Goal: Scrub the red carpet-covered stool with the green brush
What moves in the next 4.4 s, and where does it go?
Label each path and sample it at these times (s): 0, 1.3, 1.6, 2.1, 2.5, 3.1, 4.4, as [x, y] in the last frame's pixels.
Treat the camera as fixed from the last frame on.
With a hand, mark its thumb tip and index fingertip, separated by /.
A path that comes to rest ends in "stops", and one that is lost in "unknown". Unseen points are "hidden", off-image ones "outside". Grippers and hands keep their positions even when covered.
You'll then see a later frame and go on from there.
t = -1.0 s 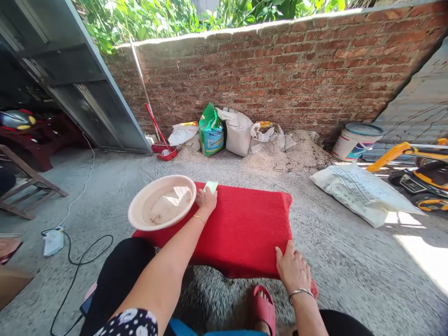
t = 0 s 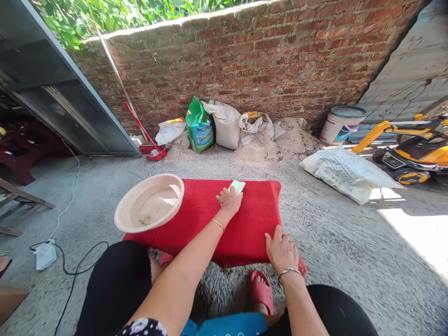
green scrub brush: [236, 189] [197, 211] [237, 230] [210, 217] [212, 224] [215, 240] [212, 257]
left hand: [243, 194]/[235, 189] [203, 218]/[195, 211] [237, 241]/[229, 225] [215, 228]/[207, 218] [214, 237]/[207, 224] [214, 253]/[210, 235] [209, 272]/[205, 252]

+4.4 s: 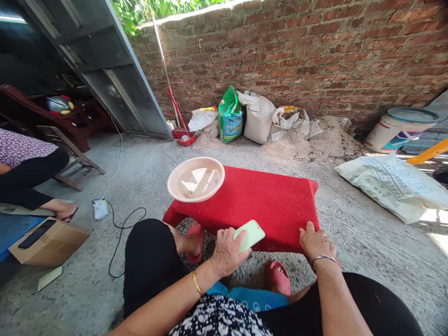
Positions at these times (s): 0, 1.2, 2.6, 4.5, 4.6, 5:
green scrub brush: [249, 235] [272, 239] [258, 205] [249, 238] [249, 235] [241, 230]
left hand: [246, 247]/[242, 229] [273, 253]/[268, 233] [262, 216]/[255, 205] [243, 224]/[253, 247] [242, 222]/[252, 245] [234, 219]/[244, 240]
right hand: [301, 228]/[309, 226] [303, 229]/[311, 224] [303, 230]/[310, 222] [260, 227]/[252, 232] [260, 224]/[251, 230] [249, 218]/[243, 227]

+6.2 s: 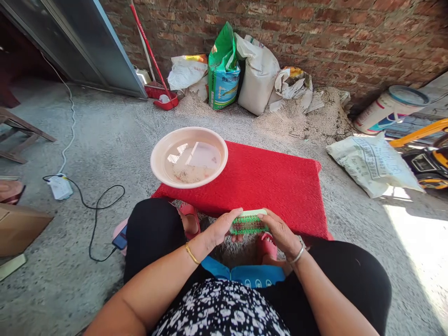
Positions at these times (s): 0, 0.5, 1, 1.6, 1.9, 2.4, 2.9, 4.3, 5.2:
green scrub brush: [249, 223] [248, 241] [262, 223] [227, 195] [256, 199] [320, 216] [272, 210] [250, 188] [308, 203]
left hand: [243, 208]/[250, 226] [248, 230]/[243, 233] [231, 207]/[229, 192] [215, 210]/[215, 188] [212, 207]/[215, 188] [225, 215]/[230, 190] [228, 211]/[231, 187] stops
right hand: [260, 214]/[254, 218] [254, 230]/[251, 239] [265, 223]/[263, 220] [225, 203]/[229, 192] [250, 205]/[256, 196] [307, 217]/[319, 213] [267, 220]/[272, 209] [245, 195]/[251, 188] [297, 204]/[307, 202]

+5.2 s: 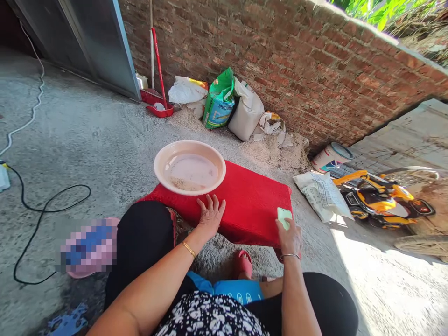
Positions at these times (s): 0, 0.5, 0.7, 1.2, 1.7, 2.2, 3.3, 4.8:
green scrub brush: [285, 219] [239, 194] [257, 198] [298, 219] [232, 190] [270, 199] [242, 190] [270, 191]
right hand: [276, 219]/[284, 219] [235, 199]/[240, 194] [253, 202]/[258, 199] [290, 218]/[297, 220] [229, 195]/[233, 190] [266, 202]/[271, 199] [239, 196]/[244, 192] [265, 194]/[271, 193]

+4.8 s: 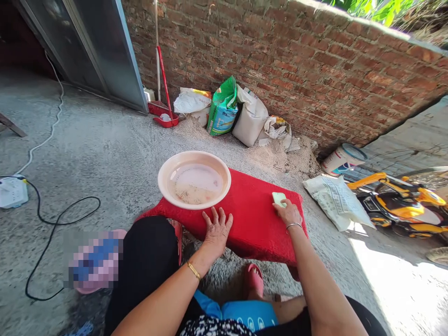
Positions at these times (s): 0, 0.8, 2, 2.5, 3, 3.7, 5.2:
green scrub brush: [279, 200] [239, 183] [237, 177] [285, 189] [271, 199] [246, 217] [244, 208]
left hand: [224, 229]/[230, 215] [226, 230]/[230, 216] [226, 229]/[231, 216] [224, 227]/[230, 216] [223, 226]/[229, 214] [244, 257]/[243, 256] [209, 240]/[211, 213]
right hand: [274, 203]/[280, 202] [235, 187]/[241, 184] [234, 182]/[240, 180] [279, 192]/[285, 191] unknown

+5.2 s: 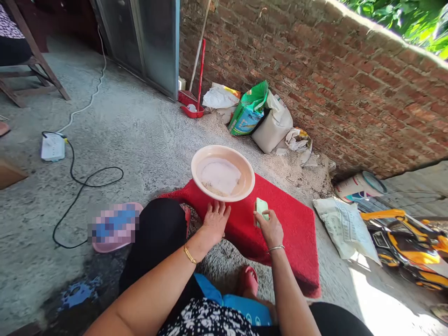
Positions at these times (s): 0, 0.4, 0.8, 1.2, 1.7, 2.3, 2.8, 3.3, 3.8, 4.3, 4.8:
green scrub brush: [262, 210] [251, 200] [277, 218] [245, 209] [287, 237] [263, 229] [321, 276] [287, 255] [322, 276] [253, 215] [299, 245]
left hand: [224, 232]/[229, 207] [230, 229]/[234, 207] [230, 228]/[234, 207] [230, 227]/[234, 207] [228, 218]/[235, 205] [232, 213]/[235, 204] stops
right hand: [256, 212]/[262, 215] [244, 201]/[251, 204] [268, 215]/[276, 221] [237, 210]/[246, 212] [278, 235]/[286, 242] [255, 234]/[264, 235] [309, 272]/[319, 283] [280, 262]/[289, 262] [310, 274]/[320, 280] [247, 222]/[254, 220] [290, 244]/[298, 250]

